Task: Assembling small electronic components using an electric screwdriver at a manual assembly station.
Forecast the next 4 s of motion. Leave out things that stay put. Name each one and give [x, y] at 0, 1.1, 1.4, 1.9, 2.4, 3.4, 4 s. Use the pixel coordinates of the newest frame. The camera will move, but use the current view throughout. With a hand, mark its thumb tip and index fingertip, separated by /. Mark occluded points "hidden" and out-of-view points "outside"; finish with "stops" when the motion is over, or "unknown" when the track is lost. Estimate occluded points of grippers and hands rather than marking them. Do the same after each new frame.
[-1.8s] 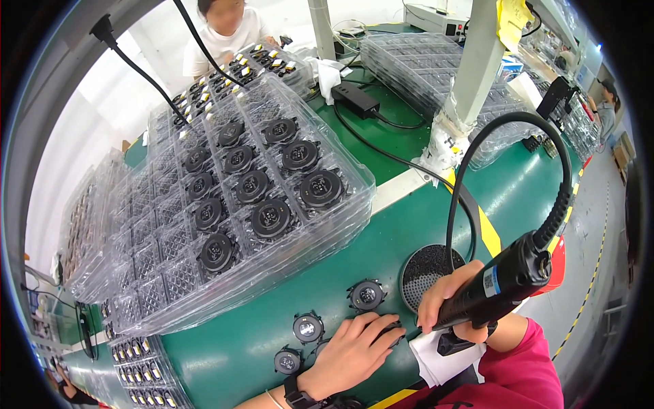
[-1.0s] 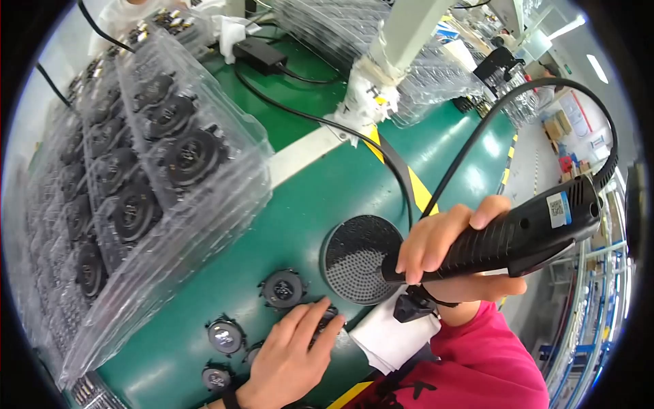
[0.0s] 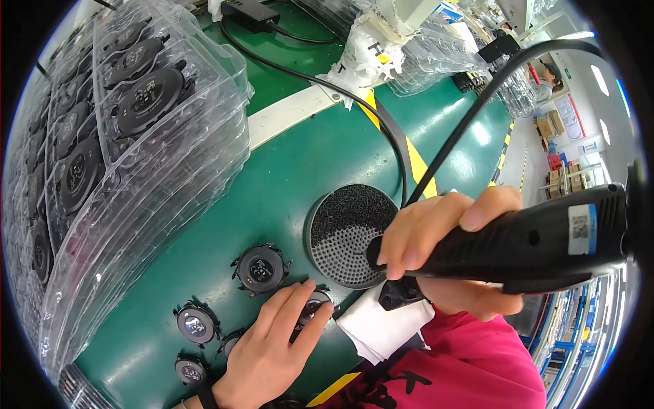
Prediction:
black corded electric screwdriver: [511, 245] [445, 339] [425, 361] [373, 408] [367, 397] [459, 254] [440, 279]
round black watch case: [311, 311] [301, 315] [299, 316] [294, 320] [294, 320] [312, 295] [316, 299]
left hand: [303, 336]/[329, 307] [293, 342]/[307, 315] [291, 343]/[303, 318] [286, 347]/[295, 323] [288, 347]/[296, 322] [310, 325]/[323, 291] [305, 327]/[323, 303]
right hand: [519, 323]/[482, 207] outside/[420, 314] outside/[405, 333] outside/[329, 383] outside/[334, 371] [493, 309]/[448, 229] [471, 335]/[437, 252]

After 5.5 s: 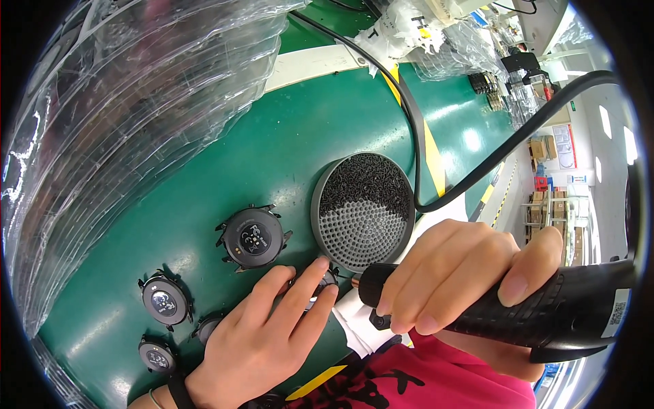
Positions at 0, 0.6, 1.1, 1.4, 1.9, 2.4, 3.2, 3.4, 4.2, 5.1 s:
black corded electric screwdriver: [506, 307] [480, 356] [532, 258] [532, 236] [522, 254] [520, 282] [477, 357] [473, 364] [520, 265] [471, 345]
round black watch case: [317, 288] [317, 290] [320, 296] [331, 288] [318, 283] [320, 286] [315, 291] [313, 292] [314, 284] [310, 291]
left hand: [295, 320]/[324, 291] [289, 323]/[320, 296] [305, 327]/[321, 293] [311, 318]/[342, 283] [303, 314]/[327, 277] [297, 316]/[326, 289] [288, 324]/[313, 293] [287, 327]/[310, 295] [299, 313]/[327, 282] [292, 317]/[312, 292]
right hand: [525, 379]/[521, 279] [436, 383]/[453, 352] [571, 323]/[551, 225] [563, 302]/[524, 211] [525, 272]/[514, 233] [565, 338]/[559, 245] outside/[466, 352] outside/[472, 348] [545, 303]/[523, 240] [499, 356]/[477, 340]

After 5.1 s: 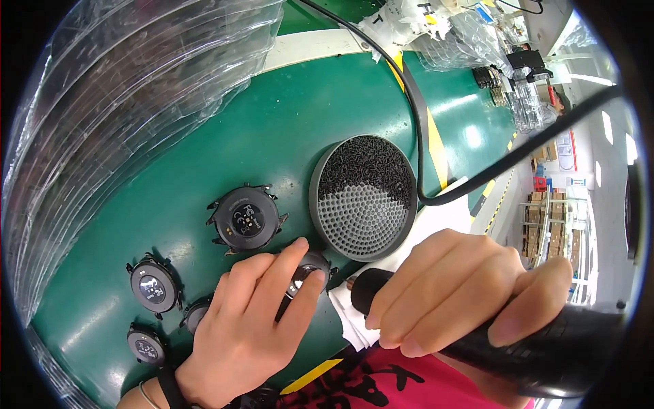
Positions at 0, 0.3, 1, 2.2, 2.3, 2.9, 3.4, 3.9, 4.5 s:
black corded electric screwdriver: [496, 332] [478, 364] [573, 239] [546, 259] [540, 262] [518, 315] [487, 391] [611, 306] hidden
round black watch case: [307, 276] [303, 278] [258, 227] stops
round black watch case: [200, 316] [200, 316] [200, 316] [324, 278] [321, 278] [321, 281] [314, 296] [317, 313] outside
left hand: [286, 305]/[309, 277] [284, 309]/[299, 281] [251, 301]/[271, 229] [310, 317]/[338, 284] [306, 318]/[334, 286] [300, 320]/[326, 289] [295, 333]/[312, 301] [302, 347]/[327, 315] outside
right hand: [525, 345]/[505, 325] outside/[466, 364] [586, 325]/[579, 208] [583, 335]/[586, 221] [580, 339]/[587, 228] [532, 398]/[547, 297] outside/[453, 387] unknown

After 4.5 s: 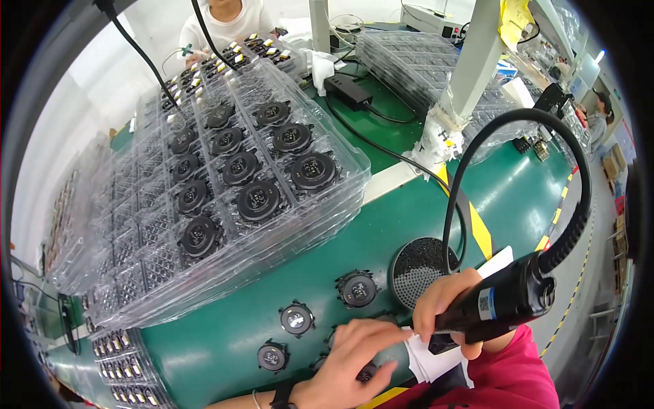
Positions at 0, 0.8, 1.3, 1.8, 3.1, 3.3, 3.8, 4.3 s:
black corded electric screwdriver: [490, 305] [495, 310] [393, 357] [337, 377] [318, 408] [309, 404] [316, 408] [306, 408]
left hand: [394, 369]/[402, 341] outside [399, 386]/[398, 346] [391, 379]/[383, 355] outside/[359, 396] outside/[353, 393] outside/[357, 394] outside/[345, 399]
right hand: [469, 369]/[437, 306] [466, 377]/[445, 326] [406, 379]/[394, 338] [430, 353]/[422, 313] unknown

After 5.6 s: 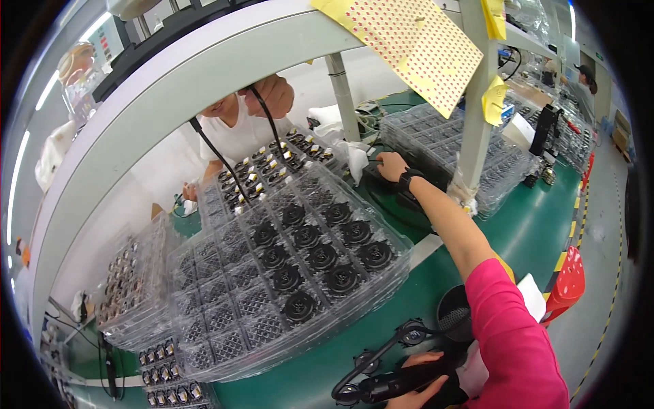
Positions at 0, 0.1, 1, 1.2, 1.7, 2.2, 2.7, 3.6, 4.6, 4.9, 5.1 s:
black corded electric screwdriver: [409, 379] [405, 379] [403, 373] [403, 372] [404, 377] [392, 383] [394, 386] [399, 375] [397, 374] [404, 378] [405, 379]
black power adapter: [384, 176] [384, 176] [385, 180] [387, 182] [390, 187] [389, 196] [392, 203] [390, 198] hidden hidden hidden
left hand: [441, 378]/[434, 359] [440, 376]/[434, 356] [436, 372]/[430, 352] [437, 372]/[430, 353] [437, 378]/[430, 358] [426, 383]/[419, 365] [426, 386]/[419, 368] [429, 373]/[422, 355] [432, 374]/[427, 356] [437, 377]/[431, 358] [438, 377]/[429, 359]
right hand: [376, 167]/[377, 160] [373, 167]/[372, 159] [378, 180]/[377, 171] [381, 184]/[380, 177] [386, 190]/[385, 182] [383, 199]/[382, 192] [384, 206]/[381, 199] [382, 193]/[378, 190] [318, 159]/[321, 156] [317, 158]/[316, 150] [318, 148]/[319, 144]

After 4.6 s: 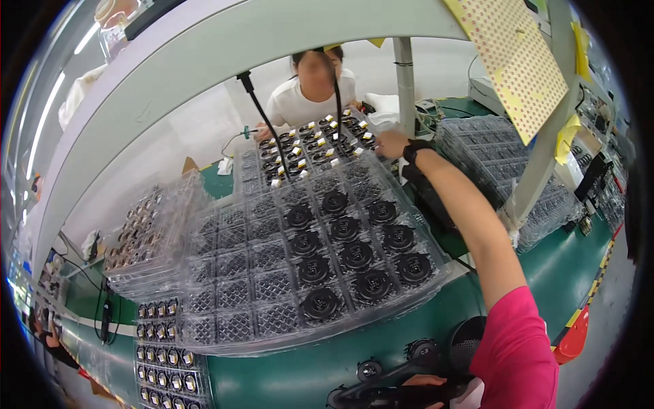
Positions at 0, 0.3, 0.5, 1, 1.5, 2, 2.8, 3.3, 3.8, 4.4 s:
black corded electric screwdriver: [409, 396] [413, 401] [414, 402] [416, 406] [418, 405] outside outside outside outside [523, 374]
open watch module with battery: [376, 142] [378, 141] [377, 137] [429, 200] [416, 349] [343, 341] [393, 137] hidden hidden hidden
left hand: [442, 404]/[444, 385] [445, 407]/[446, 388] [445, 408]/[444, 389] outside/[446, 395] outside/[446, 394] outside outside/[443, 395] outside/[445, 390] outside/[447, 388] [444, 399]/[449, 379]
right hand: [378, 149]/[382, 146] [378, 147]/[379, 139] [383, 137]/[384, 133] [430, 225]/[405, 188] [416, 368]/[388, 337] [338, 375]/[337, 334] [390, 153]/[395, 134] [477, 280]/[457, 264] outside/[416, 395] [504, 385]/[527, 351]

